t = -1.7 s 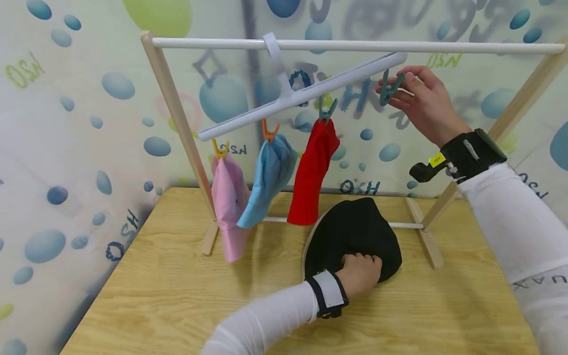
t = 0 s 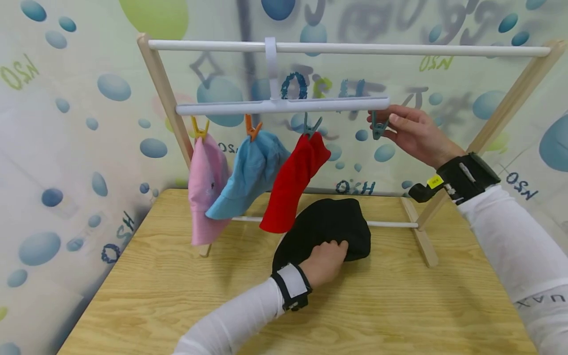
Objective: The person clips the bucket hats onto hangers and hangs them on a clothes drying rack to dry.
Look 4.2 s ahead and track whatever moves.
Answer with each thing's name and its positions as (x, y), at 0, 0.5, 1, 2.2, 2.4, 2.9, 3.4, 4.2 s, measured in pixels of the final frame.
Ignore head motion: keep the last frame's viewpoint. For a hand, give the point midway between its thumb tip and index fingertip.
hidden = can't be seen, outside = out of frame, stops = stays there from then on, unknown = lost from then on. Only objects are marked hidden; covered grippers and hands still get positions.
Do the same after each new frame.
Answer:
black bucket hat: (325, 229) (345, 211) (352, 210) (365, 188) (368, 187) (368, 187) (364, 190) (377, 185)
white hanger with clips: (282, 106) (282, 106) (283, 107) (279, 107) (278, 107) (279, 107) (293, 107) (307, 107)
pink bucket hat: (207, 189) (206, 189) (205, 187) (201, 175) (202, 176) (202, 177) (213, 179) (232, 186)
light blue bucket hat: (250, 175) (250, 174) (250, 174) (250, 169) (251, 169) (251, 169) (262, 170) (278, 174)
red bucket hat: (294, 181) (298, 181) (295, 183) (293, 184) (294, 184) (293, 185) (303, 183) (319, 177)
left hand: (336, 257) (335, 217) (338, 196) (353, 162) (355, 161) (358, 167) (353, 187) (343, 211)
right hand: (376, 115) (374, 116) (372, 120) (362, 133) (364, 132) (365, 134) (376, 131) (393, 120)

